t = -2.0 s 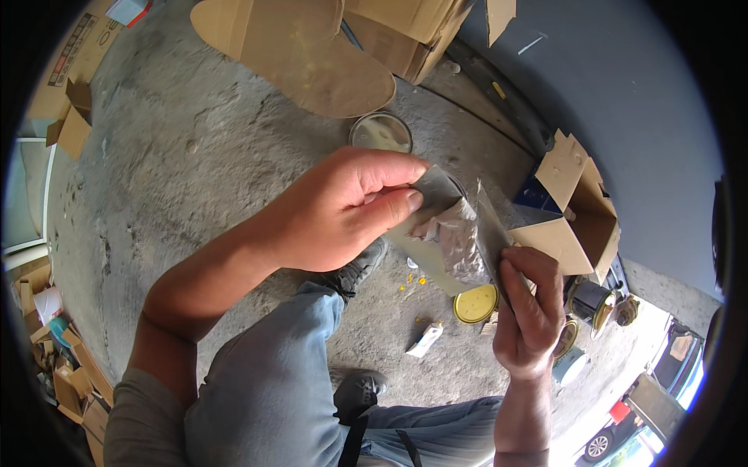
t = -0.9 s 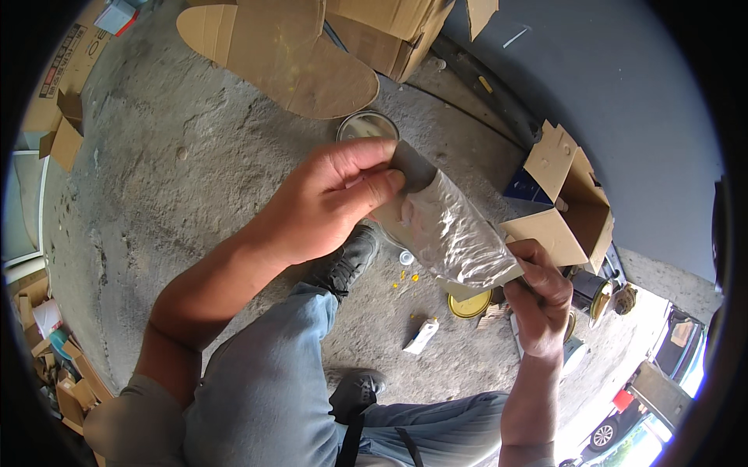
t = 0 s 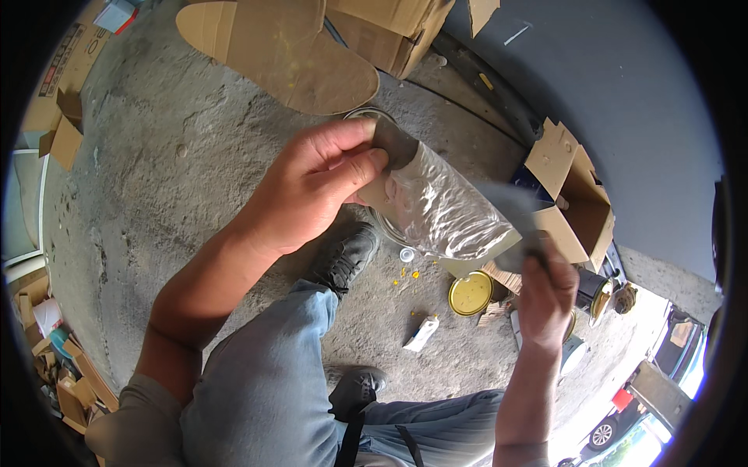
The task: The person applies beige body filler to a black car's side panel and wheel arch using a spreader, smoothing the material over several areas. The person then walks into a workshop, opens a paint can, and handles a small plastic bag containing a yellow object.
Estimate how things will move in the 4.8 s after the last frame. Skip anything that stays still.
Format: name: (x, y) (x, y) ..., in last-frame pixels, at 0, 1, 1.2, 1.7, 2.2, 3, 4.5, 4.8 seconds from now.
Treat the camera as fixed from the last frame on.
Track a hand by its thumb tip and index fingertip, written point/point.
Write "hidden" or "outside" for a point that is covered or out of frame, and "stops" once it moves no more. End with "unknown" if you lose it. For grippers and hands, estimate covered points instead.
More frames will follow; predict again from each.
metal spreader loaded with body filler: (435, 201) (435, 235) (436, 247) (436, 252) (400, 203) (394, 218) stops
flat metal scraper blade: (512, 222) (518, 259) (489, 281) (463, 244) (449, 227) stops
white hardener tube: (422, 334) (422, 334) (422, 334) (422, 334) (422, 334) (429, 331) (398, 263) (399, 266)
left hand: (381, 162)/(402, 159) (399, 189)/(418, 192) (410, 201)/(428, 206) (406, 203)/(426, 206) (364, 187)/(379, 181) (338, 197)/(338, 195) (393, 272)/(388, 288) (393, 268)/(387, 286)
right hand: (521, 270)/(527, 235) (530, 253)/(520, 227) (507, 279)/(487, 257) (481, 256)/(472, 242) (454, 241)/(453, 236) (419, 331)/(432, 332) (404, 271)/(390, 290) (404, 265)/(386, 279)

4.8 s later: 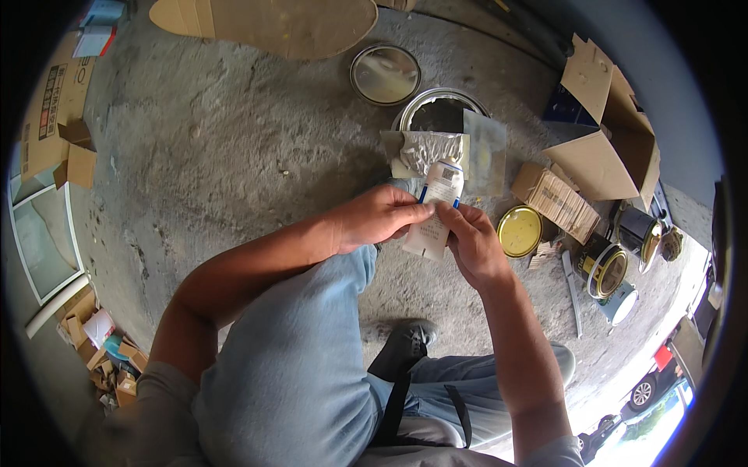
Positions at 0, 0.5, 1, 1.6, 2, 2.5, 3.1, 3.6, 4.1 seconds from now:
metal spreader loaded with body filler: (422, 152) (422, 152) (422, 152) (422, 152) (422, 152) (423, 157) (568, 176) hidden hidden
flat metal scraper blade: (485, 155) (485, 155) (485, 155) (485, 155) (485, 155) (485, 159) (588, 304) hidden hidden
white hardener tube: (437, 207) (427, 230) (424, 226) (427, 217) (427, 226) (459, 265) (459, 265) hidden hidden
left hand: (431, 209)/(427, 230) (428, 198)/(429, 215) (424, 194)/(422, 196) (422, 182)/(409, 185) (418, 198)/(403, 197) (377, 143)/(383, 143) (474, 117)/(491, 119) unknown
right hand: (442, 204)/(424, 222) (438, 204)/(422, 220) (437, 195)/(434, 196) (436, 184)/(437, 184) (441, 205)/(440, 200) (510, 177)/(511, 173) (603, 315)/(599, 281) unknown

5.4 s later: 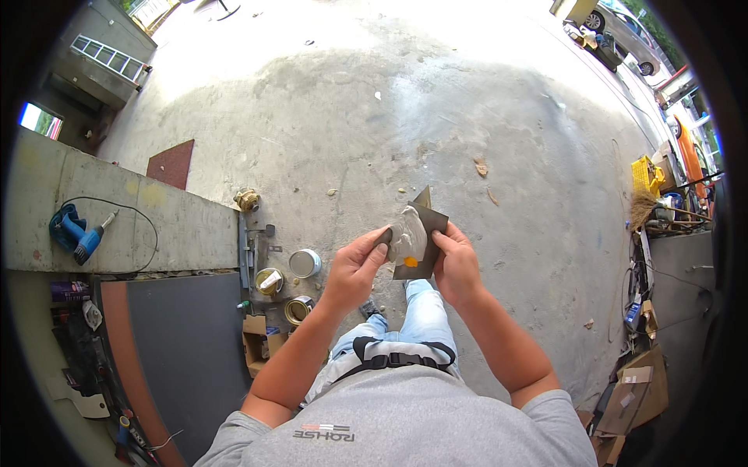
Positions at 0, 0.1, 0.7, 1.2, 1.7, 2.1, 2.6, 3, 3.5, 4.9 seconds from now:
metal spreader loaded with body filler: (406, 230) (414, 206) (447, 118) (411, 53) (369, 18) (337, 1) (316, 3) (312, 7) (327, 5) (320, 5)
flat metal scraper blade: (428, 243) (433, 214) (464, 73) (439, 36) (410, 14) outside outside outside (348, 1) outside
left hand: (384, 247)/(392, 231) (398, 224)/(404, 207) (427, 110)/(433, 107) (389, 50)/(395, 50) (348, 16)/(353, 16) (323, 0)/outside (301, 2)/(305, 1) (294, 5)/(297, 3) (317, 4)/(319, 2) (306, 5)/(312, 4)
right hand: (437, 230)/(424, 216) (442, 202)/(428, 188) (478, 75)/(465, 69) (447, 40)/(436, 39) (415, 14)/(408, 17) outside (344, 1)/outside outside outside (350, 2)/outside

